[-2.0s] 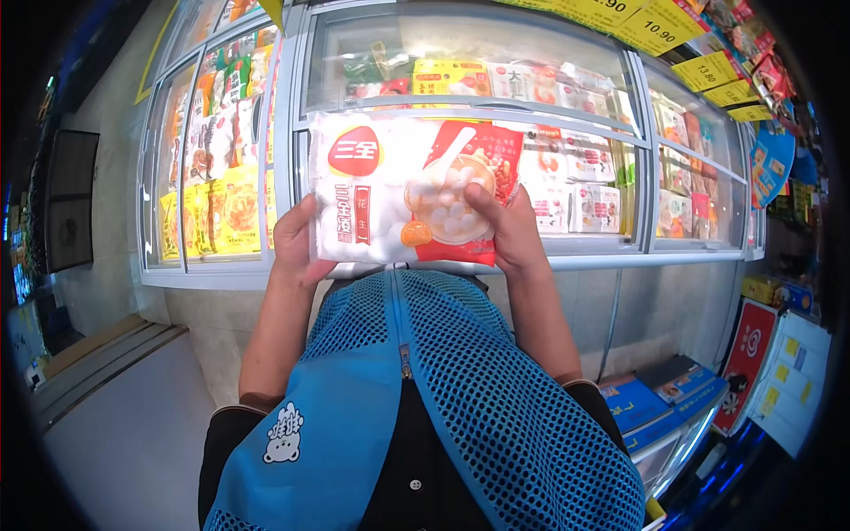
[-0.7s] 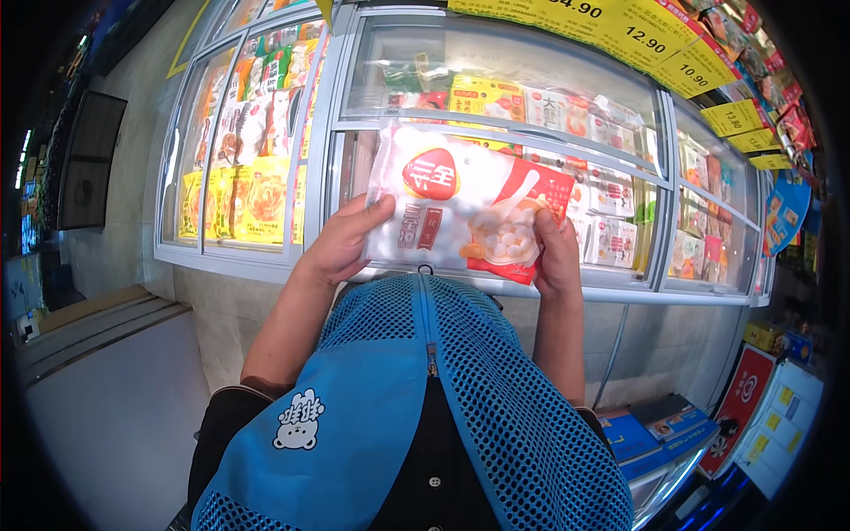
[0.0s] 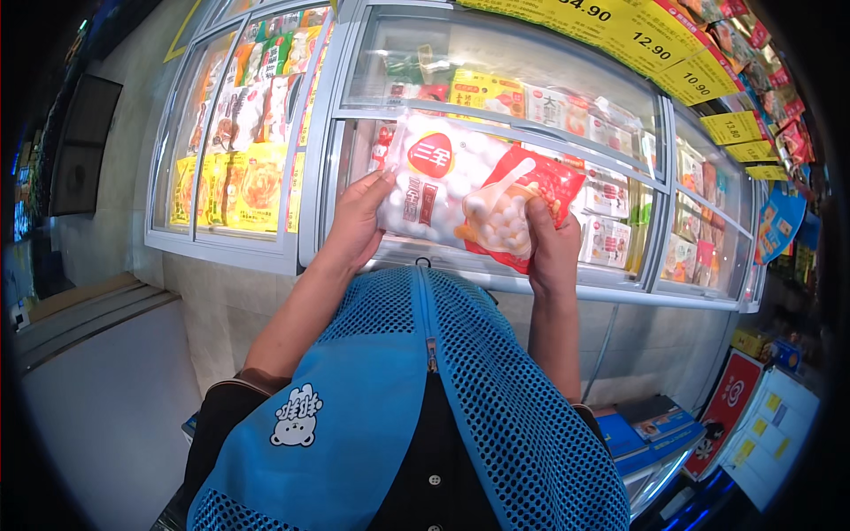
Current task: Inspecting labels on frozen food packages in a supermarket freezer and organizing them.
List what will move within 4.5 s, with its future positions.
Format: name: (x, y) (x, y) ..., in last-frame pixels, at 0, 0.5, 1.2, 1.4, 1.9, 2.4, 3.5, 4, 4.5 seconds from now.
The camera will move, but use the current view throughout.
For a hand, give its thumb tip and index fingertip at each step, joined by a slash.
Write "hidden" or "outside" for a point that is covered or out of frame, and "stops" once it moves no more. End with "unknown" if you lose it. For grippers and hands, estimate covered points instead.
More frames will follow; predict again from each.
red and white bag of frozen rice balls: (478, 190) (483, 189) (493, 184) (494, 182) (488, 188) (482, 189) (477, 193) (471, 199) (469, 199)
left hand: (388, 173)/(411, 173) (397, 195)/(414, 178) (400, 214)/(421, 184) (384, 190)/(418, 181) (400, 175)/(430, 170) (408, 172)/(431, 144) (410, 128)/(425, 119) (409, 121)/(423, 122) (398, 115)/(414, 116)
right hand: (536, 197)/(521, 187) (542, 190)/(528, 182) (553, 189)/(541, 175) (553, 189)/(539, 175) (551, 184)/(529, 176) (542, 187)/(519, 174) (537, 191)/(513, 180) (533, 190)/(510, 184) (528, 194)/(507, 186)

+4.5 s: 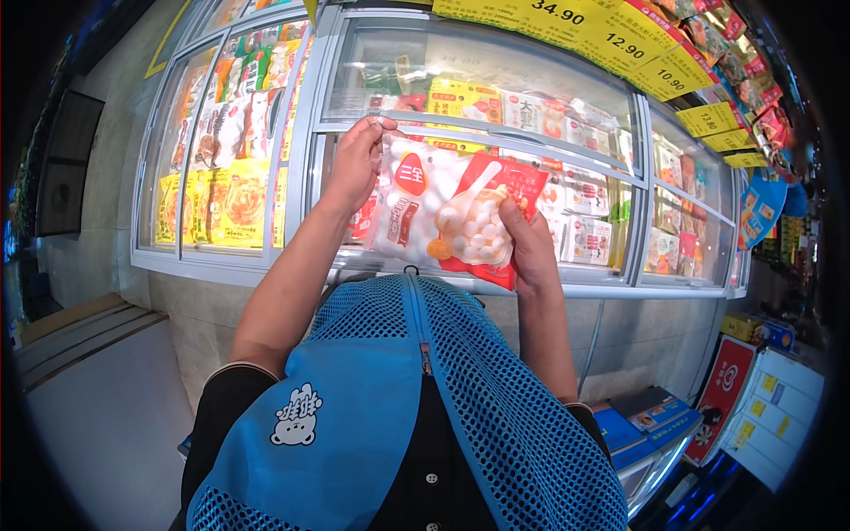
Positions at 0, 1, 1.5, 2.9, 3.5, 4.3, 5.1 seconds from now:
red and white bag of frozen rice balls: (450, 207) (452, 202) (467, 198) (472, 206) (487, 195) (493, 186) (445, 204)
left hand: (378, 127)/(394, 127) (419, 163)/(449, 172) (381, 152)/(421, 151) (400, 204)/(422, 179) (399, 228)/(421, 216) (403, 199)/(420, 197) (387, 169)/(439, 172)
right hand: (507, 199)/(487, 192) (532, 191)/(497, 186) (546, 195)/(510, 181) (541, 188)/(508, 184) (548, 184)/(521, 172) (569, 187)/(528, 166) (535, 197)/(498, 182)

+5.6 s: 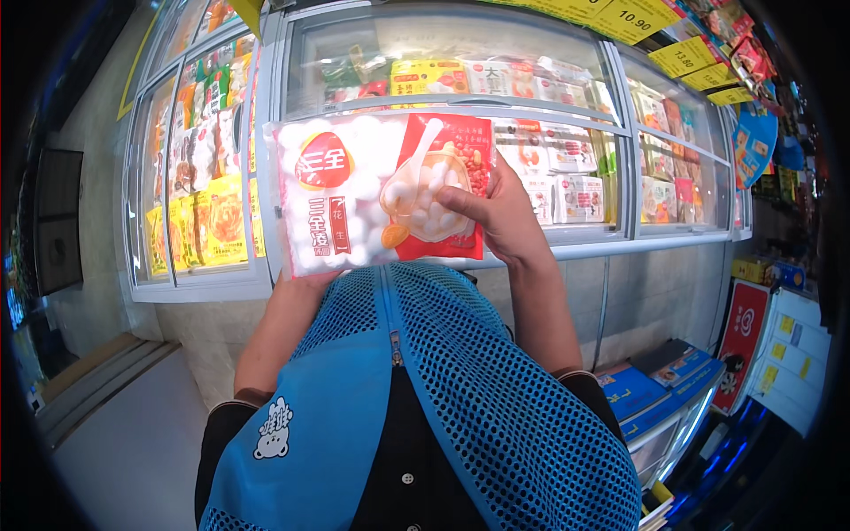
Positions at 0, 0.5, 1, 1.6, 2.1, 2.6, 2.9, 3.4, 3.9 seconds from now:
red and white bag of frozen rice balls: (380, 191) (372, 200) (370, 209) (373, 214) (376, 219) (374, 222) (371, 222) (373, 221) (429, 204)
left hand: (307, 180)/(362, 162) (303, 197)/(352, 162) (297, 206)/(343, 178) unknown
right hand: (443, 189)/(447, 146) (435, 220)/(446, 148) (432, 217)/(434, 166) (451, 195)/(437, 175) (447, 187)/(436, 179) (456, 213)/(422, 189) (434, 222)/(418, 191) (437, 223)/(421, 193) (477, 199)/(463, 169)

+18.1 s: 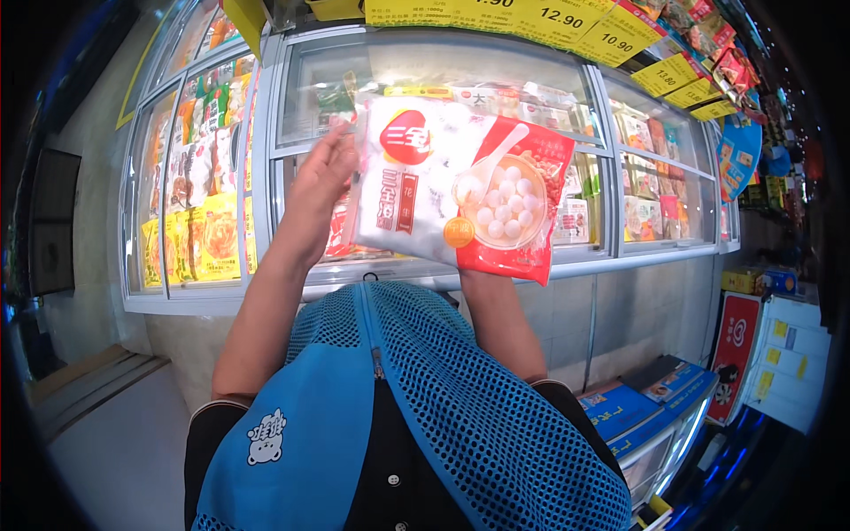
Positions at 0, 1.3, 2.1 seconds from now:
red and white bag of frozen rice balls: (460, 186) (406, 221) (422, 199)
left hand: (362, 160)/(347, 125) (341, 201)/(358, 200) (286, 155)/(270, 135)
right hand: (437, 198)/(455, 169) (459, 237)/(434, 212) (443, 198)/(427, 191)

